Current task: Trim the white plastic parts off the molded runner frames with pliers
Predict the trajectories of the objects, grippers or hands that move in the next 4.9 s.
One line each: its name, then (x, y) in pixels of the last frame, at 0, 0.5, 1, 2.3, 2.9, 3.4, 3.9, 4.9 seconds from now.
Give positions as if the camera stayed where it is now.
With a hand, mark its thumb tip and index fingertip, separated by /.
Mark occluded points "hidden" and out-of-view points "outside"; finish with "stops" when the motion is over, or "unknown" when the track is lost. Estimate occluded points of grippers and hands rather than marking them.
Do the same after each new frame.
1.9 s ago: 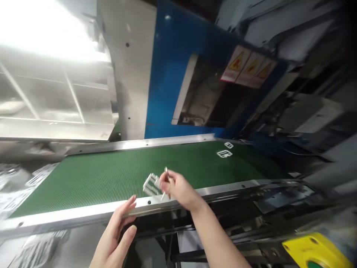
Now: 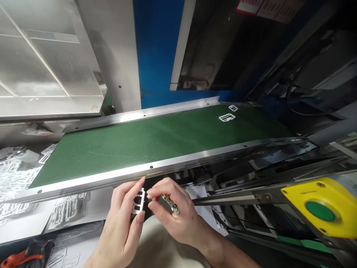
white plastic molded frame: (139, 201) (133, 206) (122, 205) (79, 232) (69, 242) (69, 241) (63, 242) (57, 227)
beige-handled cutting pliers: (171, 205) (160, 202) (145, 205) (109, 216) (98, 227) (94, 228) (97, 218) (41, 249)
left hand: (140, 207)/(143, 180) (133, 213)/(136, 184) (122, 212)/(124, 186) (66, 240)/(91, 224) (62, 246)/(86, 233) (61, 246)/(84, 235) (45, 250)/(74, 237) (69, 234)/(70, 214)
right hand: (152, 204)/(148, 195) (143, 208)/(140, 196) (140, 216)/(140, 189) (98, 237)/(102, 202) (90, 244)/(93, 217) (86, 241)/(90, 223) (93, 229)/(89, 215) (52, 232)/(40, 237)

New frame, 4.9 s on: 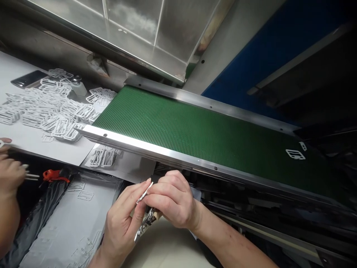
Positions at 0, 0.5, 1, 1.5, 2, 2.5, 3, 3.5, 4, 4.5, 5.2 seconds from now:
white plastic molded frame: (144, 193) (139, 194) (130, 190) (134, 196) (138, 202) (145, 204) (146, 199) (145, 197) (145, 198) (147, 198) (150, 200)
beige-handled cutting pliers: (150, 218) (169, 194) (161, 211) (177, 201) (161, 198) (163, 193) (162, 188) (160, 188) (161, 190) (164, 184) (166, 193)
left hand: (142, 200)/(150, 183) (134, 196)/(145, 187) (144, 192)/(142, 185) (152, 195)/(147, 194) (152, 199)/(148, 200) (157, 199)/(152, 204) (154, 204)/(150, 203) (151, 201)/(147, 202) (152, 202)/(149, 199) (144, 198)/(146, 194) (152, 195)/(155, 187)
right hand: (155, 203)/(143, 202) (159, 194)/(156, 191) (162, 212)/(151, 211) (159, 213)/(161, 209) (146, 202)/(145, 195) (149, 199)/(151, 204) (150, 195)/(153, 200) (149, 194)/(152, 198) (149, 196)/(152, 198) (154, 192)/(154, 191) (155, 208)/(153, 195)

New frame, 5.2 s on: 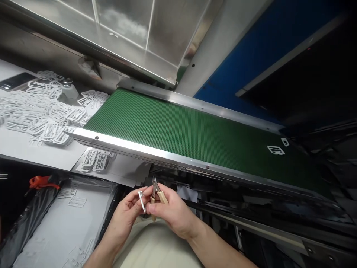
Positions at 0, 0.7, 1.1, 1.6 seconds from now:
beige-handled cutting pliers: (158, 194) (157, 188) (158, 182) (161, 182)
left hand: (145, 196)/(149, 188) (136, 200)/(134, 199) (134, 204)/(130, 203) (136, 203)/(132, 203)
right hand: (146, 209)/(145, 196) (143, 195)/(146, 189) (146, 187)/(148, 186) (148, 187)/(150, 186)

